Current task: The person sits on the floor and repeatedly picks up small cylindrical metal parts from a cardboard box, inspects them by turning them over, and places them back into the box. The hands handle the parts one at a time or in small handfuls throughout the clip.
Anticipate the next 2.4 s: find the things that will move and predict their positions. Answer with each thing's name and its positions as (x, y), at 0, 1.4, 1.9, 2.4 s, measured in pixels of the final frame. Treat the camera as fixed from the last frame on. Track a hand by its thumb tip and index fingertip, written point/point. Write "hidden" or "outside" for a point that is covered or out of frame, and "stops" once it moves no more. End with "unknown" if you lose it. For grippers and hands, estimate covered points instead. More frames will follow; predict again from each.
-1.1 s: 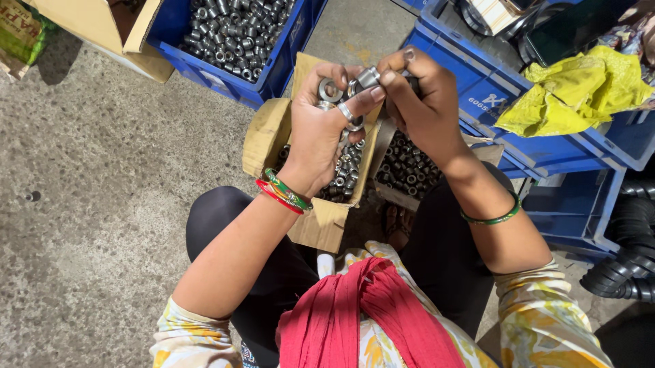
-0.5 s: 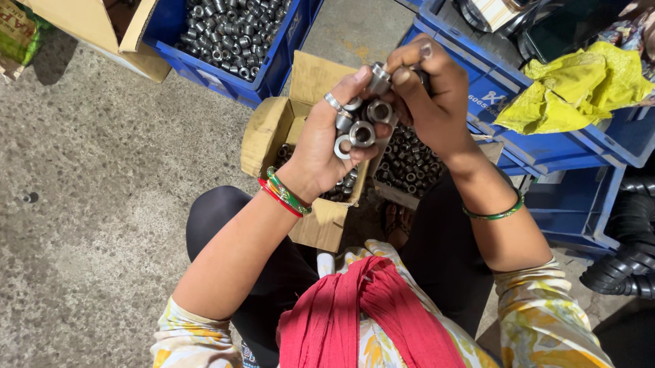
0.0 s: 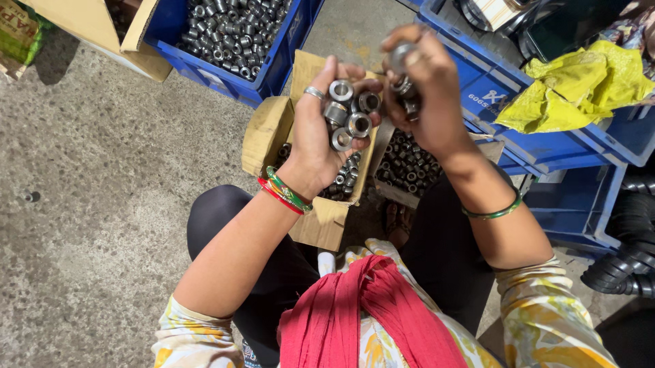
small handful of cylindrical metal parts: (406, 95) (419, 90) (407, 92) (409, 99)
left hand: (331, 63)/(360, 75) (360, 73)/(376, 67) (347, 63)/(367, 85) (360, 75)/(376, 87)
right hand: (404, 56)/(388, 52) (392, 74)/(386, 71) (365, 94)/(376, 53) (374, 84)/(386, 64)

